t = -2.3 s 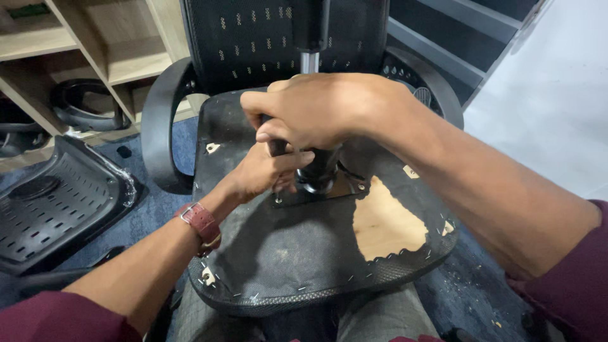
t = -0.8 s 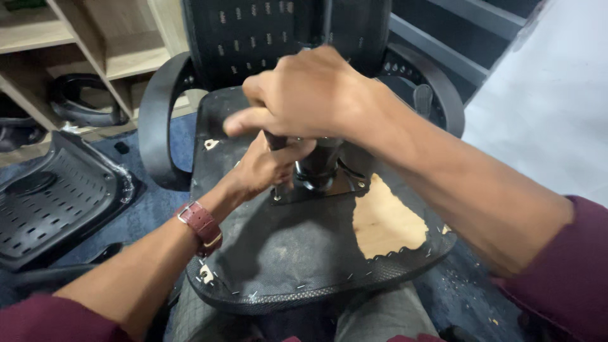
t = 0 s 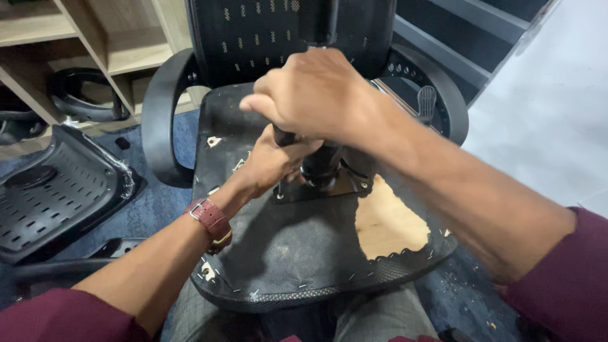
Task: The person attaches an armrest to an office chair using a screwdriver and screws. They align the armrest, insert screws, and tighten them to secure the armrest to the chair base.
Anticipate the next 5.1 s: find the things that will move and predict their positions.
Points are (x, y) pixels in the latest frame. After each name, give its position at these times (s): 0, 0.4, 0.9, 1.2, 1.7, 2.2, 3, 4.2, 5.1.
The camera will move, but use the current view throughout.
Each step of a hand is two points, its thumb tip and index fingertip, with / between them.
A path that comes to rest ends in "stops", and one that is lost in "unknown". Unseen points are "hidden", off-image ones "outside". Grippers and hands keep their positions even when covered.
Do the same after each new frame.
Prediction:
left hand: (318, 140)/(305, 147) (308, 136)/(298, 153) (308, 138)/(303, 144) (312, 143)/(299, 159) (312, 149)/(290, 165) (313, 145)/(298, 163) (308, 131)/(304, 142) (326, 140)/(322, 139) (316, 143)/(305, 156)
right hand: (235, 101)/(260, 97) (228, 95)/(278, 96) (240, 107)/(278, 97) (279, 131)/(276, 118) (268, 136)/(263, 112) (254, 120)/(288, 112) (239, 127)/(259, 111) (200, 75)/(242, 91) (241, 133)/(268, 112)

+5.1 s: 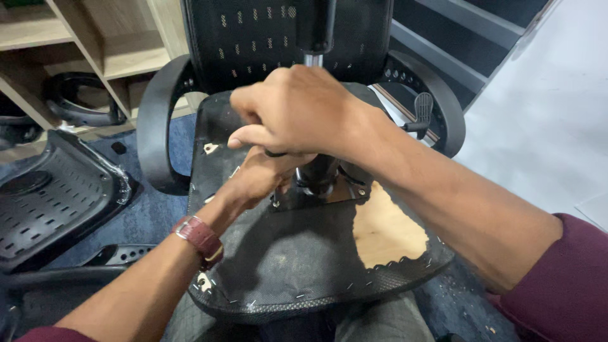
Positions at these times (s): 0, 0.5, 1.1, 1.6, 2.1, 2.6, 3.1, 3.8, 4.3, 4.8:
black-handled screwdriver: (275, 154) (273, 148) (266, 144) (273, 145) (277, 147) (280, 146) (279, 147) (274, 149) (262, 139) (269, 146)
left hand: (314, 150)/(303, 163) (308, 150)/(294, 159) (296, 144)/(288, 148) (304, 145)/(293, 156) (307, 149)/(295, 157) (309, 149)/(298, 163) (306, 153)/(295, 167) (307, 154)/(290, 170) (293, 143)/(280, 161) (303, 145)/(288, 162)
right hand: (237, 142)/(265, 120) (267, 138)/(277, 114) (240, 129)/(251, 121) (253, 124)/(263, 118) (265, 128)/(269, 123) (280, 143)/(267, 128) (274, 126)/(276, 115) (304, 138)/(271, 133) (249, 116)/(296, 126) (246, 103)/(280, 96)

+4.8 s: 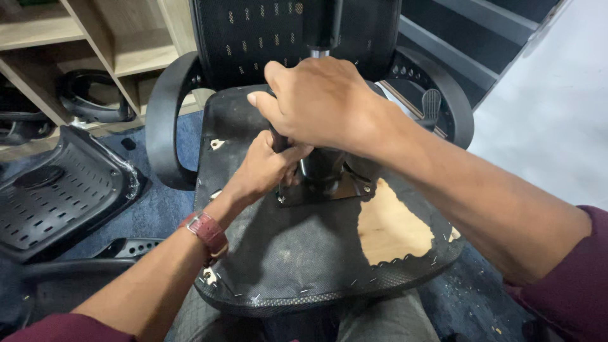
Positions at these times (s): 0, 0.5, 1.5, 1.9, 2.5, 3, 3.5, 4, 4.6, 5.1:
left hand: (313, 143)/(297, 160) (317, 139)/(314, 153) (317, 146)/(303, 160) (317, 157)/(289, 171) (318, 154)/(295, 167) (317, 156)/(298, 168) (314, 152)/(293, 171) (317, 155)/(299, 170) (320, 141)/(313, 149) (320, 142)/(308, 165)
right hand: (257, 101)/(290, 94) (256, 94)/(296, 99) (265, 130)/(279, 108) (292, 134)/(281, 120) (295, 136)/(281, 129) (284, 123)/(288, 117) (247, 110)/(281, 102) (262, 106)/(303, 109) (248, 119)/(269, 100) (246, 150)/(265, 133)

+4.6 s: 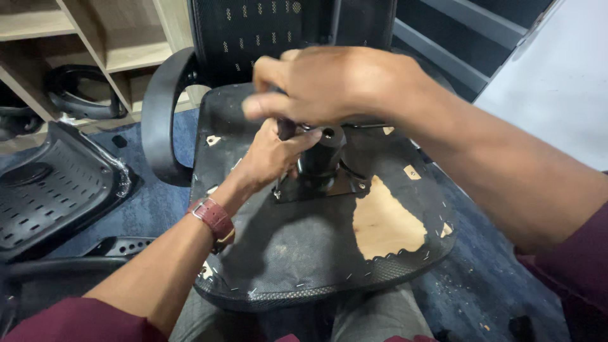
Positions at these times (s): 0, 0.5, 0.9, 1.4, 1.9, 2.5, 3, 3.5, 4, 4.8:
left hand: (318, 135)/(310, 144) (318, 136)/(305, 159) (308, 117)/(309, 132) (309, 123)/(301, 142) (313, 127)/(302, 137) (311, 132)/(300, 137) (323, 143)/(321, 144) (328, 133)/(309, 140) (325, 138)/(301, 148) (311, 126)/(298, 141)
right hand: (247, 110)/(268, 92) (245, 140)/(264, 125) (236, 62)/(300, 92) (250, 81)/(254, 77) (245, 97)/(270, 96) (248, 92)/(272, 95) (253, 119)/(281, 109) (271, 109)/(294, 103) (263, 98)/(326, 107) (249, 94)/(291, 86)

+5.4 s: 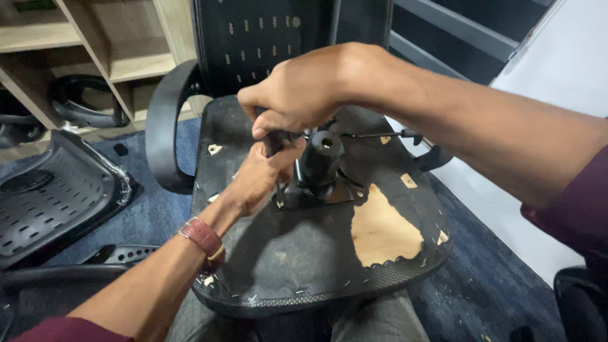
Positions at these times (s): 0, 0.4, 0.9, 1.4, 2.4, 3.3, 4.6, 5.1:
left hand: (302, 144)/(290, 161) (303, 156)/(287, 168) (295, 177)/(298, 171) (280, 187)/(288, 177) (282, 173)/(281, 172) (280, 165)/(282, 155) (283, 171)/(289, 160) (279, 174)/(273, 154)
right hand: (256, 133)/(265, 120) (258, 141)/(279, 132) (275, 144)/(268, 137) (291, 142)/(274, 142) (251, 147)/(264, 130) (248, 131)/(256, 118) (284, 142)/(268, 139) (258, 134)/(259, 114)

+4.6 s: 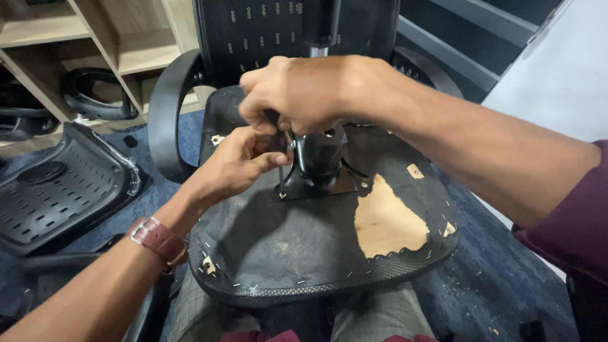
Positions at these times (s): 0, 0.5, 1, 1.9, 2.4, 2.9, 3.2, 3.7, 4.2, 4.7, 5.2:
black-handled screwdriver: (278, 143) (273, 139) (276, 134) (280, 131) (277, 128) (276, 126) (287, 131) (288, 120) (292, 129) (275, 134) (332, 121)
silver screw: (282, 195) (282, 195) (282, 195) (277, 189) (275, 186) (259, 179) (263, 183) (259, 173) (252, 173) (254, 169) (258, 169)
left hand: (287, 159)/(293, 148) (283, 163)/(277, 142) (283, 161)/(281, 153) (280, 193)/(280, 181) (280, 189)/(278, 183) (261, 170)/(260, 154) (249, 175)/(246, 153) (259, 171)/(252, 168) (246, 170)/(241, 167) (254, 173)/(246, 171) (256, 174)/(246, 170)
right hand: (288, 129)/(271, 125) (261, 120)/(261, 99) (271, 134)/(227, 93) (264, 120)/(237, 63) (266, 114)/(239, 68) (267, 117)/(257, 78) (275, 119)/(273, 94) (273, 102)/(273, 78) (287, 116)/(291, 94) (241, 118)/(255, 82) (325, 90)/(345, 68)

